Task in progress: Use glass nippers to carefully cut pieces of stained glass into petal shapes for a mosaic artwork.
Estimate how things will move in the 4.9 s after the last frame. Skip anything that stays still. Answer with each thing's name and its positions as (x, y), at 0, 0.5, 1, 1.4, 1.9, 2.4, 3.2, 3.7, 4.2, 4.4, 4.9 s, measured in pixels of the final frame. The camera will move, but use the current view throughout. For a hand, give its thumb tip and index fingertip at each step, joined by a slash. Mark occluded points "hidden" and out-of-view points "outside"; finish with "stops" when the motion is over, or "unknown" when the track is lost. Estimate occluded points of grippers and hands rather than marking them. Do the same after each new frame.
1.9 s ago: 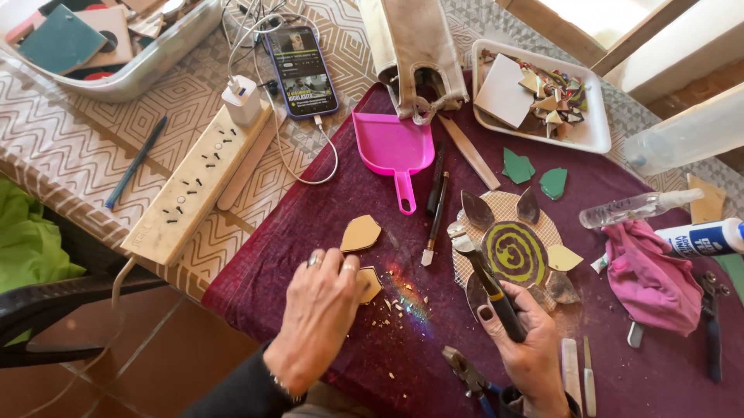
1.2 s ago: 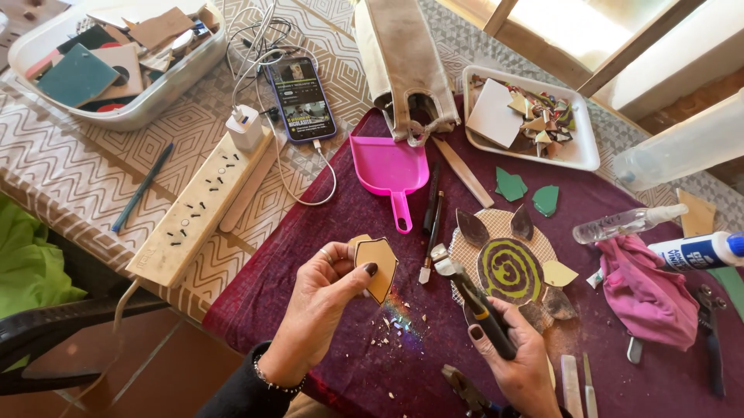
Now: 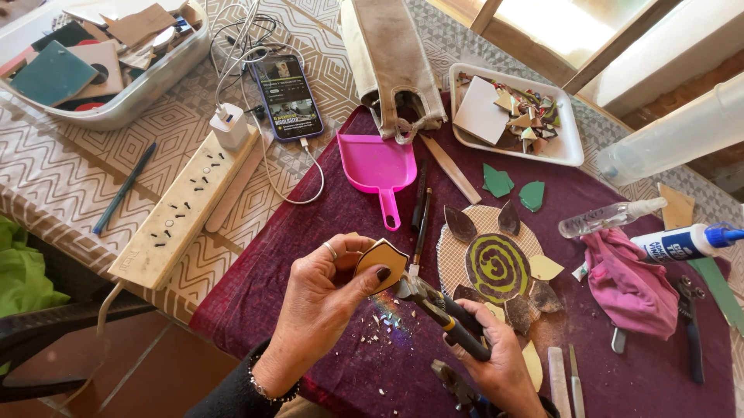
tan petal-shaped tile with black outline: (381, 266) (384, 265) (377, 255) (375, 247) (385, 248) (390, 249) (397, 254) (395, 253) (398, 256) (398, 256) (389, 246)
left hand: (381, 272)/(381, 250) (379, 268)/(383, 245) (375, 256)/(375, 237) (370, 253)/(364, 225) (377, 261)/(374, 224) (381, 262)/(378, 223) (387, 268)/(386, 224) (383, 267)/(384, 223) (384, 270)/(387, 226) (387, 270)/(387, 225) (381, 256)/(375, 210)

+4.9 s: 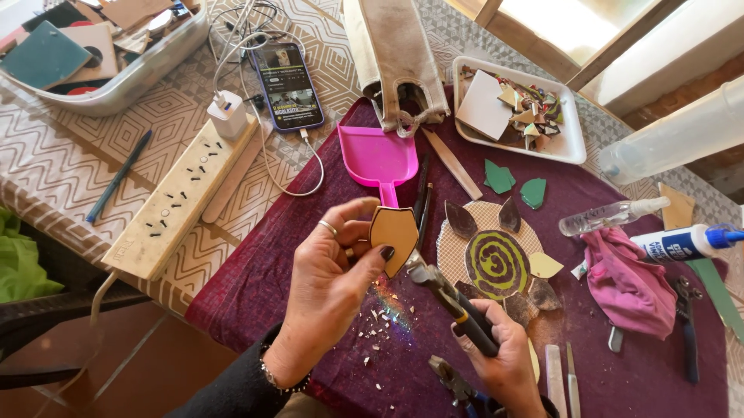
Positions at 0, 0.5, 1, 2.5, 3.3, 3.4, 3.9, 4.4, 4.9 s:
black and yellow handled nippers: (455, 308) (455, 299) (449, 303) (450, 305) (468, 288) (470, 288) (473, 290) (467, 292) (456, 294)
tan petal-shaped tile with black outline: (393, 238) (363, 245) (372, 252) (377, 257) (372, 248) (371, 248) (372, 267) (384, 256) (374, 273)
left hand: (385, 249)/(379, 201) (366, 236)/(358, 229) (371, 244)/(360, 235) (383, 256)/(360, 243) (361, 237)/(354, 228) (358, 233)/(356, 222) (385, 266)/(378, 259) (376, 293)/(396, 259) (389, 271)/(381, 257)
right hand: (453, 327)/(458, 310) (453, 324)/(463, 296) (447, 327)/(456, 298) (447, 330)/(449, 302) (461, 318)/(460, 308) (464, 317)/(462, 307) (465, 317)/(465, 302) (463, 318)/(470, 292) (459, 321)/(486, 288)

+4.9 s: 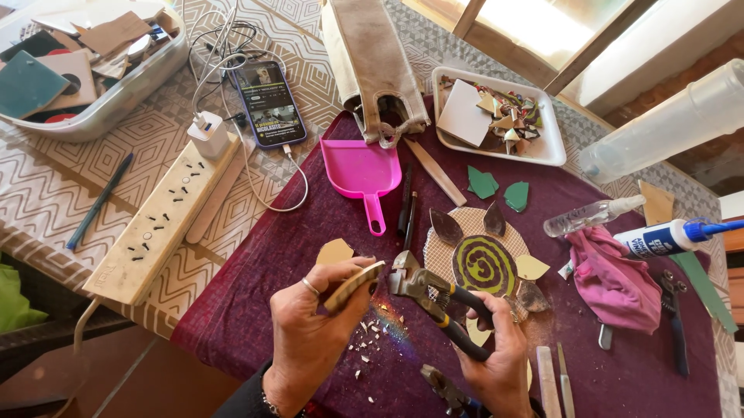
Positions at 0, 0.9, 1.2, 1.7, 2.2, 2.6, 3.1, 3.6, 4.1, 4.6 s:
tan petal-shaped tile with black outline: (353, 286) (373, 293) (375, 295) (361, 290) (349, 287) (355, 281) (370, 296) (367, 291) (364, 286) (361, 282)
left hand: (369, 283)/(360, 270) (381, 293)/(385, 276) (380, 293)/(387, 277) (375, 302)/(385, 284) (356, 287)/(363, 262) (364, 289)/(371, 263) (384, 297)/(388, 270) (380, 300)/(390, 277) (380, 301)/(395, 277) (364, 289)/(371, 261)
right hand: (444, 328)/(470, 294) (458, 321)/(501, 293) (456, 322)/(505, 296) (460, 324)/(501, 306) (468, 314)/(494, 294) (469, 313)/(502, 290) (466, 319)/(508, 294) (464, 320)/(511, 295) (470, 325)/(513, 306) (467, 319)/(501, 299)

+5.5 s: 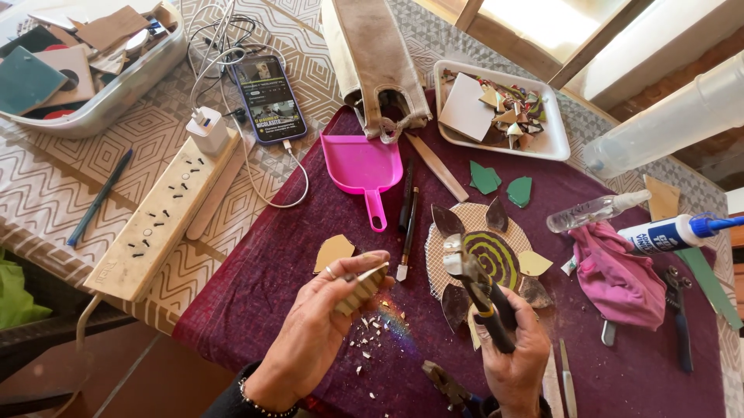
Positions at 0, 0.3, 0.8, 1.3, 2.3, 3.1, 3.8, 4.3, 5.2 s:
black and yellow handled nippers: (479, 293) (483, 293) (484, 294) (485, 294) (446, 310) (448, 309) (440, 314) stops
tan petal-shaped tile with black outline: (362, 289) (371, 280) (382, 269) (371, 269) (366, 263) (367, 248) (381, 253) (381, 258) (383, 252)
left hand: (346, 275)/(378, 260) (383, 304)/(370, 242) (375, 281)/(377, 262) (365, 273)/(360, 251) (366, 281)/(362, 248) (363, 258)/(372, 247) (379, 269)/(380, 227) (381, 275)/(381, 230) (381, 268)/(380, 229)
right hand: (477, 313)/(497, 288) (476, 316)/(492, 292) (477, 318)/(491, 293) (476, 317)/(476, 298) (446, 327)/(458, 294) (447, 327)/(459, 294) (438, 330)/(450, 296) (436, 332)/(446, 302) (441, 333)/(451, 315)

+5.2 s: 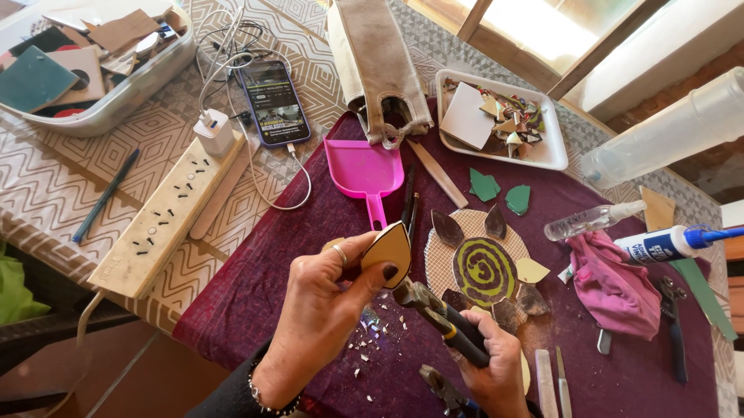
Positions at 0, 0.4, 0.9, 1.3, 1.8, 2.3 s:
left hand: (385, 271)/(385, 233) (358, 247)/(380, 234) (376, 264)/(375, 243) (383, 275)/(370, 247) stops
right hand: (441, 337)/(451, 320) (448, 331)/(461, 305) (447, 333)/(463, 304) (443, 336)/(457, 305) (443, 338)/(454, 306) (443, 339)/(453, 311)

